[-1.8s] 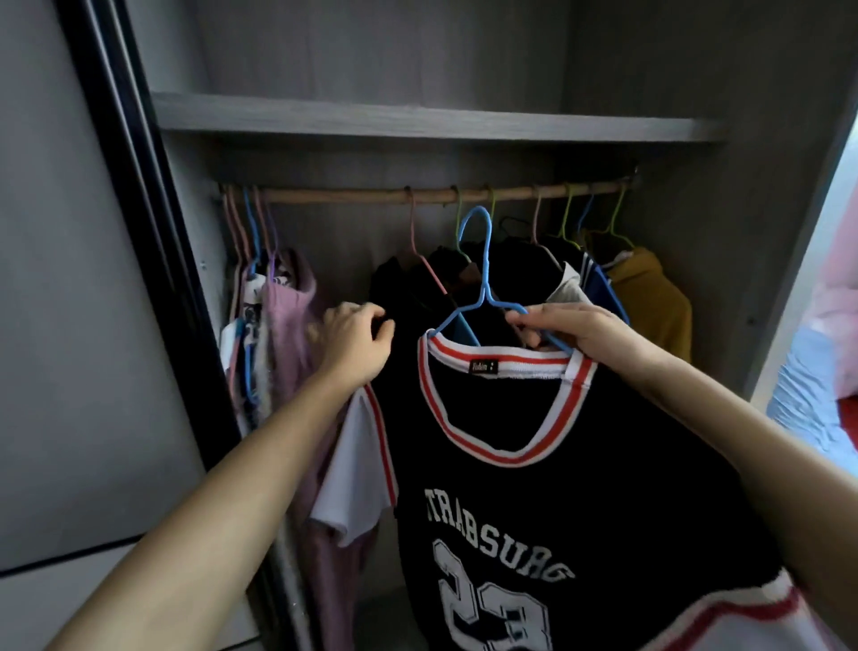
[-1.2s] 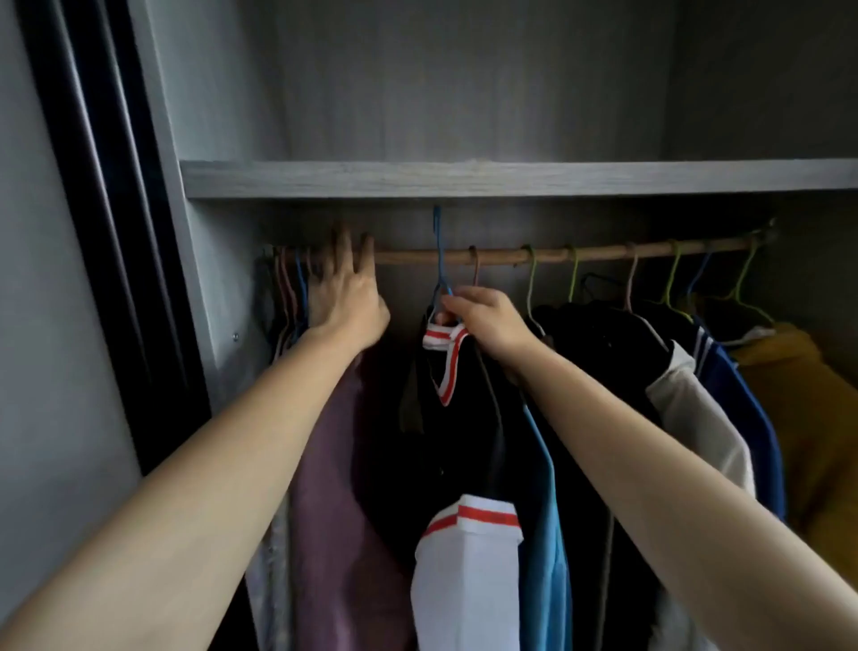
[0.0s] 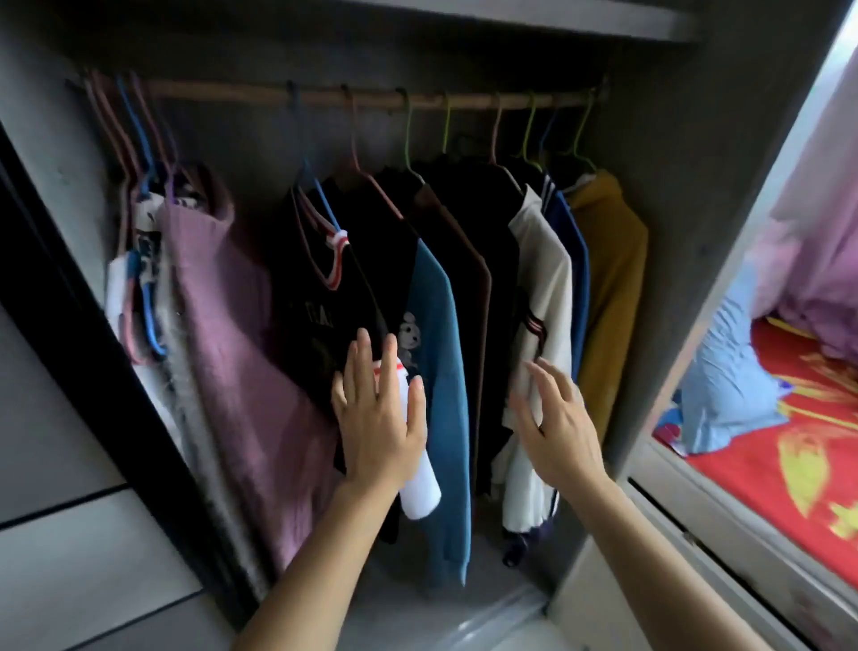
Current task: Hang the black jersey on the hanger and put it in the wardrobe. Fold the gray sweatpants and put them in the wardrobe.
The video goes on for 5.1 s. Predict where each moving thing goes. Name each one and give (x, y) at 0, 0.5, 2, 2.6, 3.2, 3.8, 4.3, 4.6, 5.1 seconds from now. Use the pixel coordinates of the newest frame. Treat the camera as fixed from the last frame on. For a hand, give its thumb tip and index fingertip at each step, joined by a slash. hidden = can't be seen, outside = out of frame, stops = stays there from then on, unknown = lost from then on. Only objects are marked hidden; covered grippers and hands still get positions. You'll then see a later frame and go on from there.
left hand: (415, 379)/(390, 341) outside/(837, 503) outside outside outside outside outside outside outside
right hand: (517, 392)/(525, 363) outside outside outside outside outside outside outside outside

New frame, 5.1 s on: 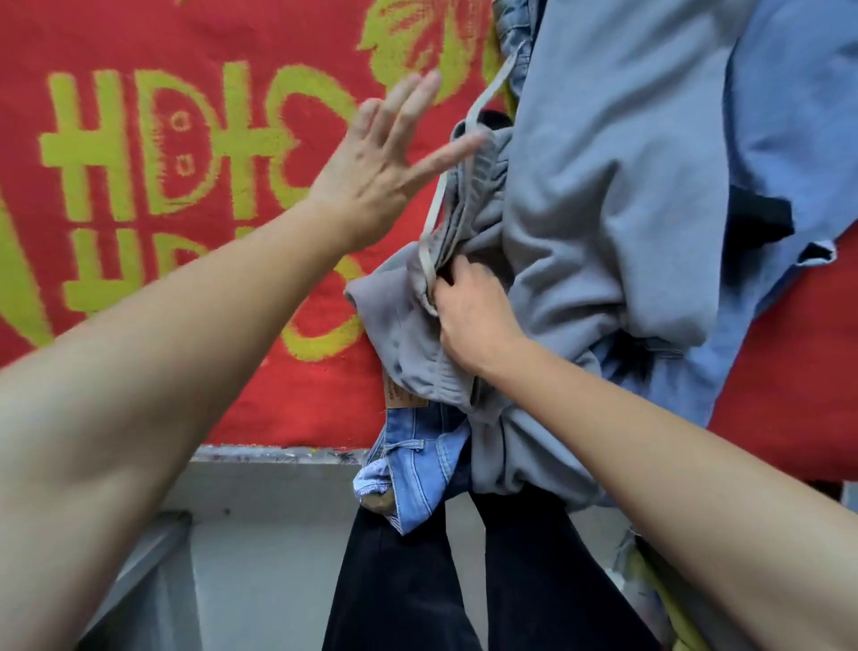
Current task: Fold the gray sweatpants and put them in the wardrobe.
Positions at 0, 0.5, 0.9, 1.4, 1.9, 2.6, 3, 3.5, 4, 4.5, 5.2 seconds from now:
gray sweatpants: (543, 275) (539, 237) hidden hidden outside outside hidden hidden (21, 281) (254, 290) (261, 338)
left hand: (384, 165)/(468, 121) (291, 44)/outside unknown
right hand: (448, 297)/(442, 279) (645, 177)/(614, 141) unknown

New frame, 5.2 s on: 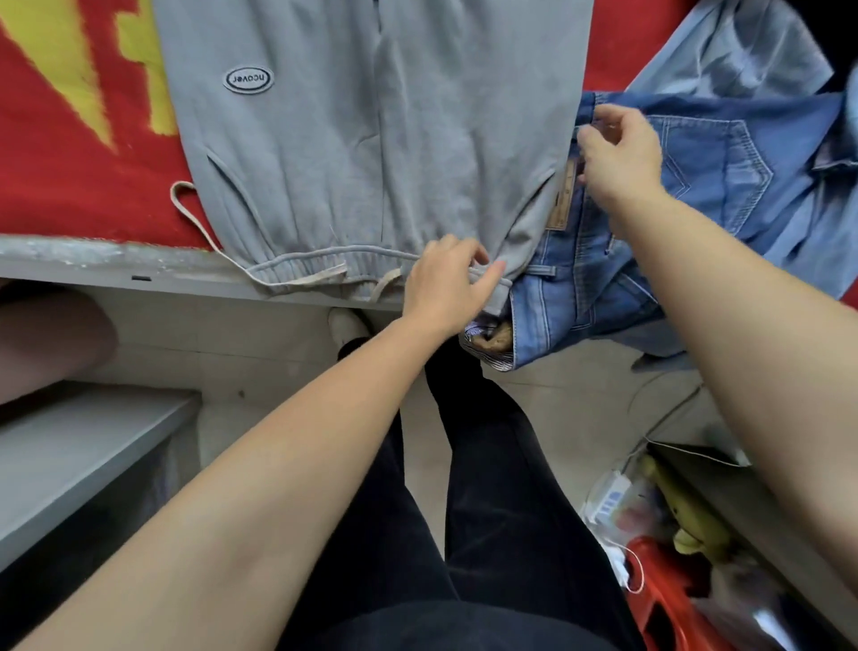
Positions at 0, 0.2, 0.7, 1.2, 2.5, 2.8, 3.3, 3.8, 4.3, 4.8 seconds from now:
gray sweatpants: (382, 121) (384, 119) (326, 19) (237, 10) outside outside outside outside outside outside
left hand: (503, 264)/(482, 267) (528, 277)/(504, 266) (396, 237)/(385, 238) (193, 244)/(188, 246) outside outside outside outside outside outside
right hand: (581, 130)/(587, 115) (579, 112)/(586, 107) (482, 6)/(468, 22) (137, 50)/(148, 63) outside outside outside outside outside outside

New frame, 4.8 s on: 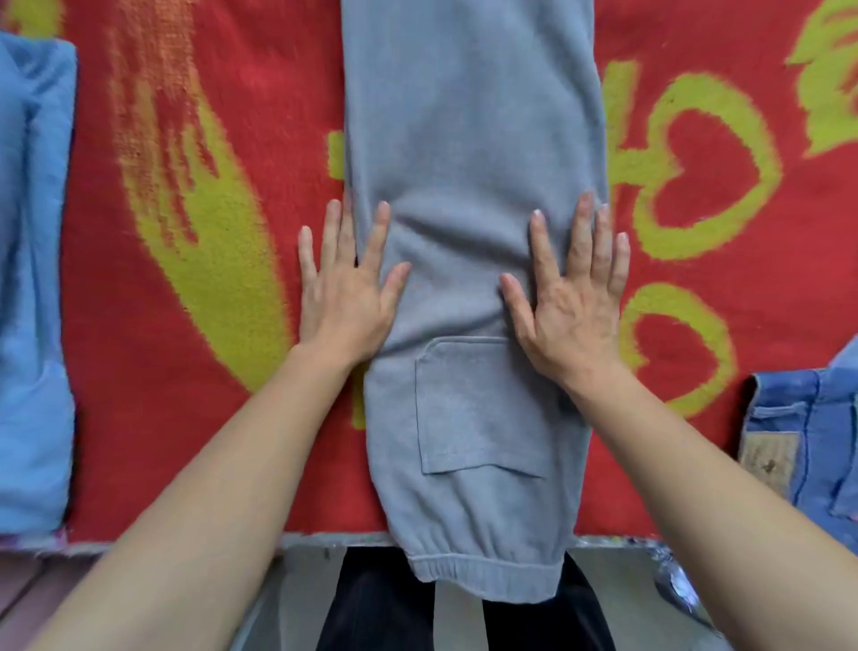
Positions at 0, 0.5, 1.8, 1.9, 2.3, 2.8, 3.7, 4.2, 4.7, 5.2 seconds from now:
gray sweatpants: (472, 248) (482, 277) (508, 583) (511, 554) (501, 413) (500, 379) (547, 331) (483, 229) (479, 244) (496, 265)
left hand: (406, 266)/(385, 206) (399, 419)/(374, 433) outside (404, 607)/(396, 564) (427, 468)/(388, 423) (406, 498)/(445, 425) (435, 431)/(431, 369) (403, 207)/(387, 167) (403, 405)/(442, 298) (390, 406)/(443, 321)
right hand: (513, 274)/(544, 215) (549, 422)/(572, 409) outside (579, 614)/(575, 647) (587, 441)/(589, 404) (561, 505)/(536, 452) (683, 399)/(620, 367) (583, 201)/(605, 188) (547, 407)/(526, 309) (572, 401)/(537, 322)

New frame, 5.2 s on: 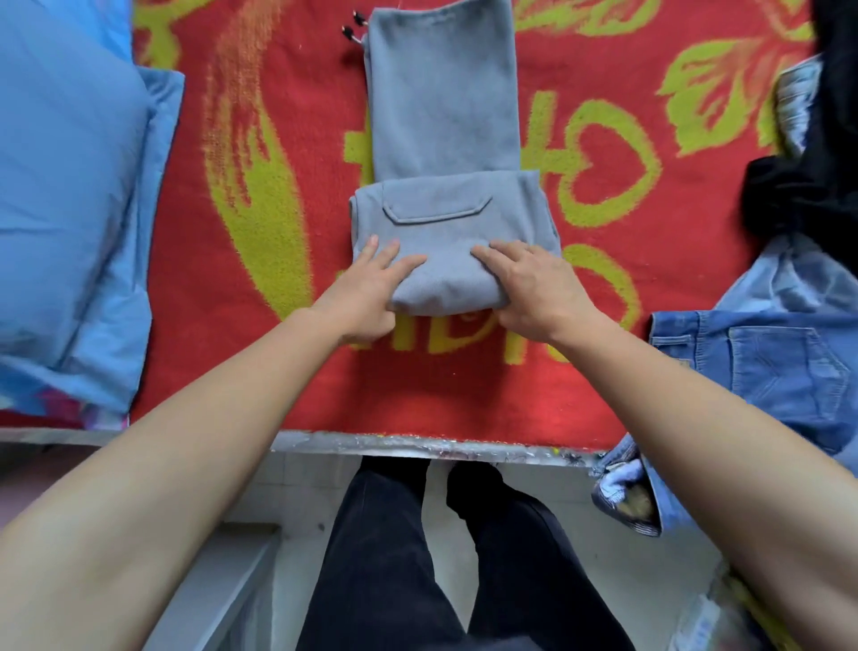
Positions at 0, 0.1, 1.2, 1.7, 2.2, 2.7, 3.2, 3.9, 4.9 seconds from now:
gray sweatpants: (449, 208) (451, 230) (448, 263) (448, 263) (447, 266) (439, 291) (365, 454) hidden hidden
left hand: (378, 307)/(416, 251) (381, 329)/(419, 278) (427, 288)/(411, 241) (401, 266)/(333, 257) (411, 270)/(399, 276) (329, 263)/(376, 293) outside/(103, 616) unknown
right hand: (501, 303)/(478, 250) (510, 325)/(480, 273) (481, 283)/(488, 236) (490, 246)/(557, 219) (475, 250)/(478, 254) (514, 232)/(479, 262) (702, 268)/(474, 324) unknown

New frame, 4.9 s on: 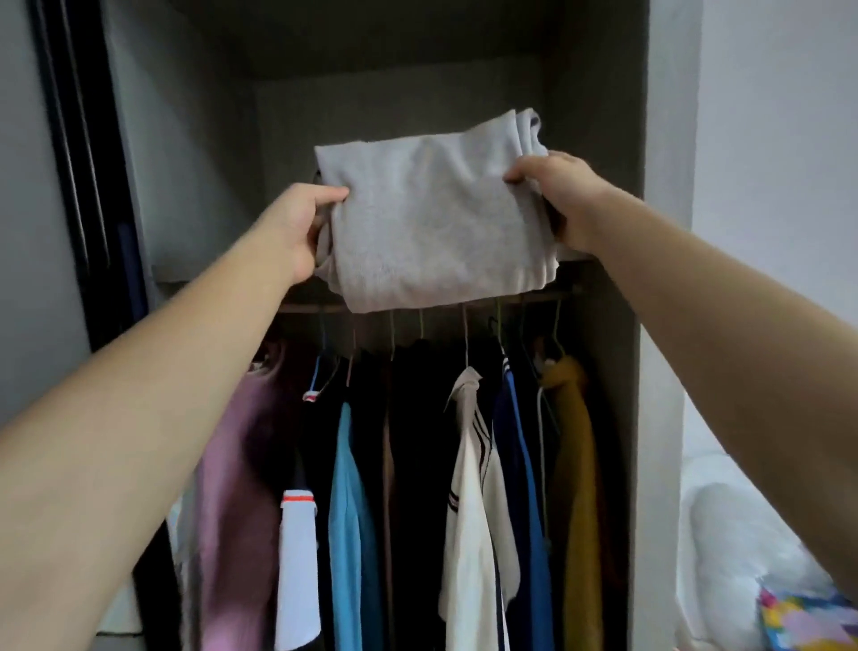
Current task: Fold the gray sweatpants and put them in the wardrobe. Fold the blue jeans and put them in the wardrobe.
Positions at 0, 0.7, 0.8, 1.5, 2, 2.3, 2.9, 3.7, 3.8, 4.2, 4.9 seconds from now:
gray sweatpants: (436, 217) (440, 180) (454, 182) (481, 237) (481, 238) (461, 237) (461, 237) hidden hidden hidden hidden
left hand: (352, 199)/(356, 202) (389, 173)/(398, 173) (405, 175)/(412, 177) (453, 249)/(461, 223) (460, 242)/(453, 219) (432, 200)/(421, 178) (421, 323)/(409, 285) unknown
right hand: (504, 176)/(517, 161) (483, 149)/(508, 139) (494, 147)/(518, 140) (512, 242)/(501, 230) (508, 247)/(508, 225) (491, 201)/(506, 182) (509, 332)/(529, 287) unknown

